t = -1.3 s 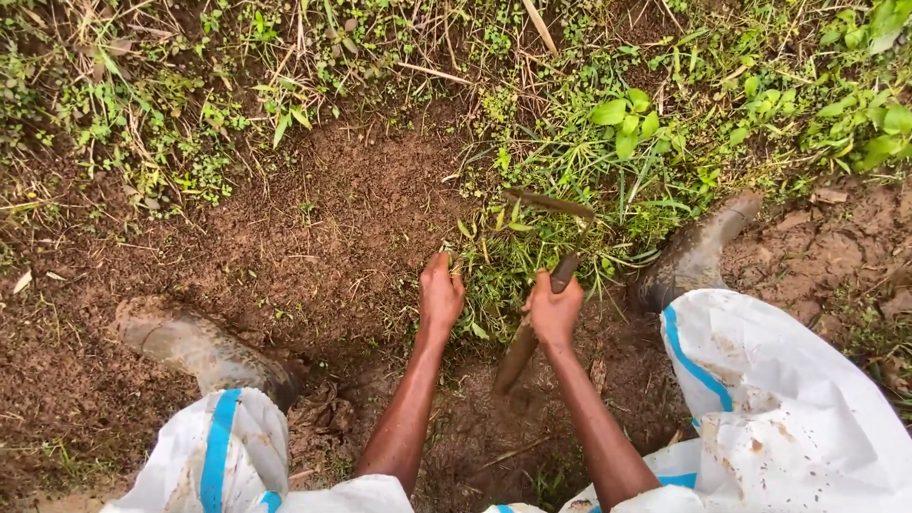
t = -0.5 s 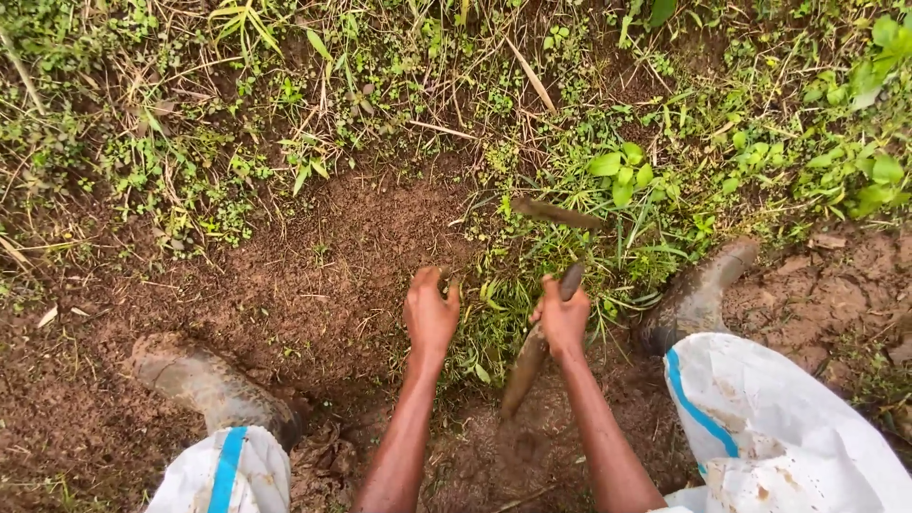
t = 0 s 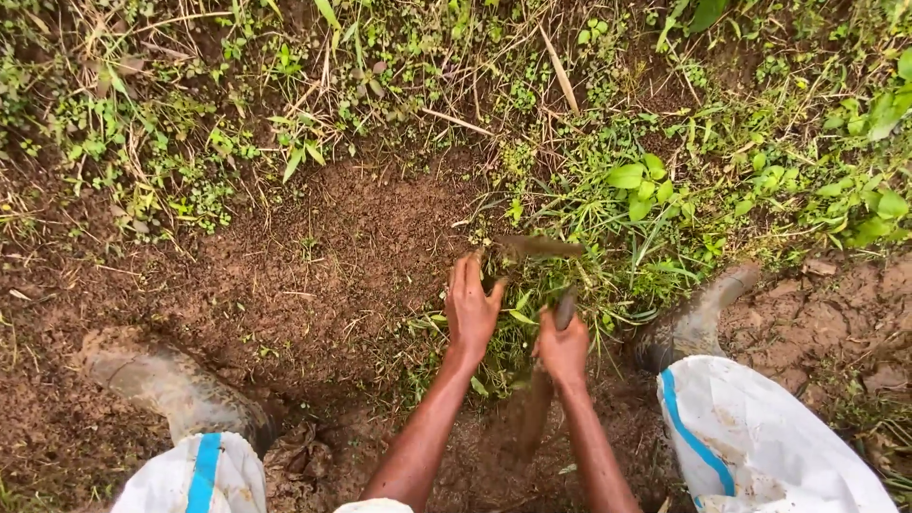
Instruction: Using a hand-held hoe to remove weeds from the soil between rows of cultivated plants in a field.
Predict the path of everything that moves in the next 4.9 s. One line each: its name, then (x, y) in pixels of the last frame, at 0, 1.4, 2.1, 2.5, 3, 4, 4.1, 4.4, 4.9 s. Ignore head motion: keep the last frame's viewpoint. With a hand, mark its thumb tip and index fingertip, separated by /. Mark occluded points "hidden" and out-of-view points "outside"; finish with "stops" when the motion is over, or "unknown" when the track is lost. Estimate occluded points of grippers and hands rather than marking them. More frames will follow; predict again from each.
hand hoe with wooden handle: (563, 312) (573, 321) (545, 327) (564, 328) (569, 325) (579, 316) (584, 309) (531, 314) (550, 315)
left hand: (501, 280)/(482, 259) (469, 292)/(478, 276) (458, 300)/(460, 283) (483, 293)/(470, 274) (471, 295)/(471, 283) (488, 331)/(491, 322) (489, 329)/(489, 318) (471, 312)/(470, 291) (467, 309)/(464, 282)
right hand: (549, 317)/(546, 325) (555, 321)/(553, 325) (532, 336)/(533, 343) (548, 334)/(551, 336) (549, 326)/(551, 332) (560, 311)/(560, 321) (561, 303)/(561, 313) (517, 318)/(517, 325) (533, 311)/(530, 322)

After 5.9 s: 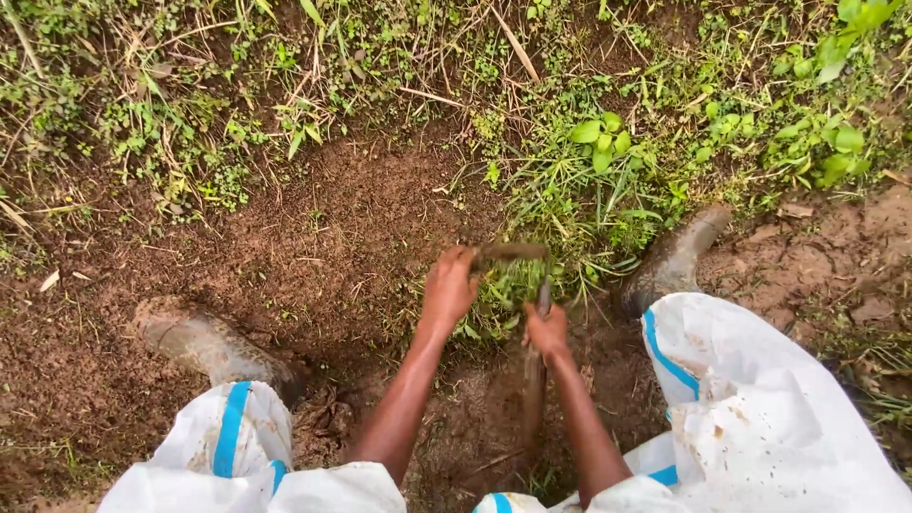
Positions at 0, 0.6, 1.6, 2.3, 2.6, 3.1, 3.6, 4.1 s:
hand hoe with wooden handle: (543, 305) (559, 289) (529, 281) (535, 281) (565, 291) (574, 314) (571, 317) (542, 315)
left hand: (472, 287)/(474, 257) (444, 311)/(452, 268) (438, 301)/(457, 261) (434, 302)/(452, 264) (444, 305)/(452, 266) (508, 299)/(506, 268) (501, 284)/(496, 263) (488, 282)/(489, 268)
right hand: (532, 305)/(530, 315) (545, 287)/(544, 293) (517, 277)/(513, 284) (522, 278)/(519, 283) (547, 273)/(546, 283) (559, 301)/(549, 313) (550, 305)/(546, 310) (536, 310)/(534, 312)

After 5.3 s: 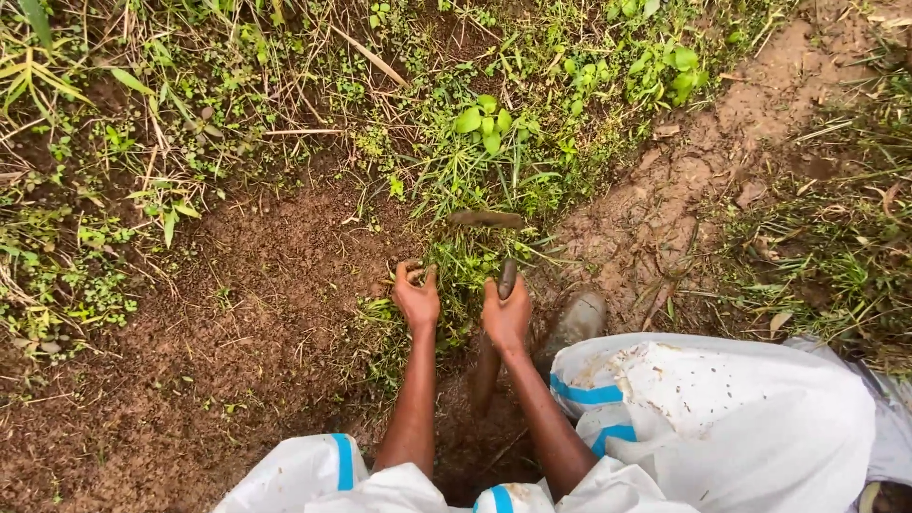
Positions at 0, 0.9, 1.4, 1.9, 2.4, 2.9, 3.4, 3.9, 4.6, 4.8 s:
hand hoe with wooden handle: (506, 284) (507, 281) (516, 277) (519, 279) (489, 293) (482, 308) (480, 315) (481, 308) (466, 322) (463, 333)
clump of loose green weeds: (430, 296) (432, 293) (429, 297) (428, 299) (427, 297) (420, 305) (419, 312) (411, 313) stops
left hand: (430, 273)/(415, 259) (436, 275)/(432, 267) (432, 276)/(425, 267) (432, 276)/(423, 266) (432, 276)/(420, 265) (429, 286)/(417, 277) (427, 300)/(414, 290) (424, 304)/(415, 297) (428, 312)/(422, 310) (424, 296)/(411, 285)
right hand: (492, 283)/(495, 286) (489, 279)/(492, 285) (498, 272)/(499, 278) (495, 274)/(496, 277) (481, 292)/(483, 295) (468, 308)/(469, 315) (461, 315)/(464, 321) (460, 310)/(463, 318) (454, 333)/(452, 338) (452, 345)/(450, 347)

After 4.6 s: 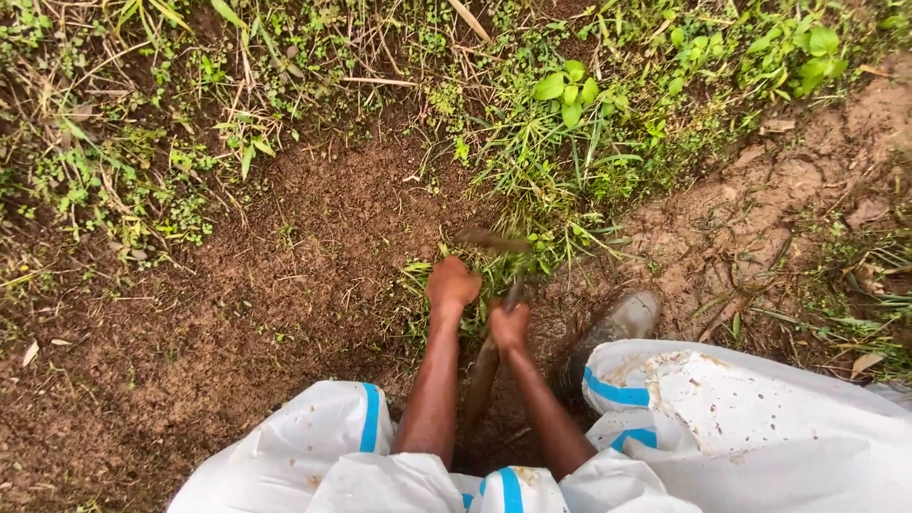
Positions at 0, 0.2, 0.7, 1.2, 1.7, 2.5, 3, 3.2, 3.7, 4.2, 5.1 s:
hand hoe with wooden handle: (510, 301) (505, 310) (565, 282) (538, 285) (517, 302) (509, 327) (514, 335) (536, 312) (540, 311) (542, 310) (538, 328)
clump of loose green weeds: (453, 285) (451, 285) (451, 293) (445, 301) (453, 298) (448, 317) (450, 315) (458, 311) (457, 310) (453, 314) (454, 318)
left hand: (474, 284)/(468, 281) (473, 268)/(461, 255) (485, 280)/(483, 259) (494, 327)/(506, 311) (451, 289)/(448, 274) (456, 307)/(457, 298) (477, 302)/(467, 289) (474, 301)/(466, 278) (465, 309)/(464, 292) (465, 317)/(467, 304) (469, 334)/(470, 320)
right hand: (496, 309)/(493, 314) (492, 321)/(489, 322) (547, 280)/(545, 284) (522, 286)/(522, 291) (500, 301)/(500, 309) (492, 326)/(494, 331) (500, 338)/(498, 342) (515, 312)/(515, 315) (519, 310)/(523, 314) (515, 308)/(521, 311) (515, 320)/(519, 330)

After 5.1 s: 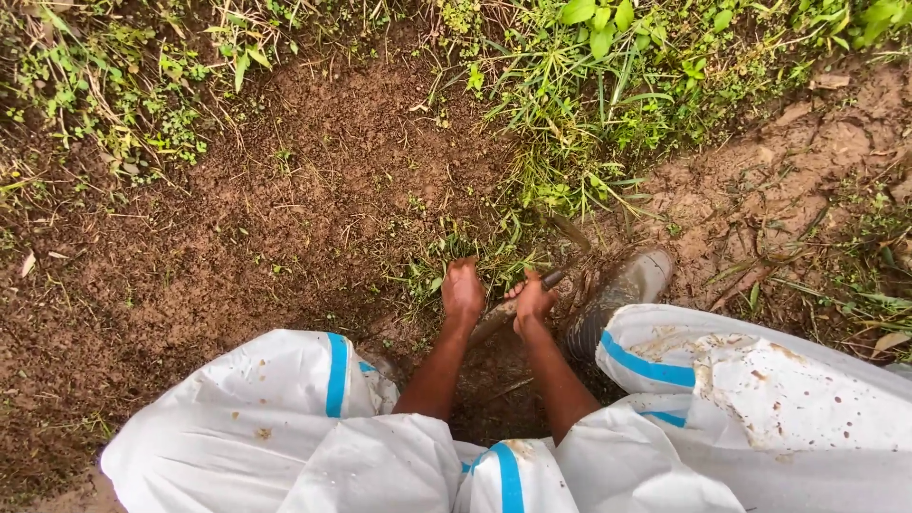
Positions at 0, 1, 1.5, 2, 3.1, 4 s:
hand hoe with wooden handle: (547, 282) (549, 267) (516, 265) (519, 264) (508, 260) (513, 252)
clump of loose green weeds: (460, 266) (451, 264) (445, 259) (444, 260) (434, 268) (431, 270)
left hand: (475, 283)/(476, 269) (487, 274)/(477, 260) (447, 245)/(442, 245) (442, 254)/(439, 251) (441, 273)/(435, 263) (444, 279)/(440, 270)
right hand: (524, 272)/(527, 283) (528, 259)/(530, 266) (502, 266)/(503, 279) (504, 265)/(506, 278) (499, 268)/(501, 279) (498, 259)/(501, 271)

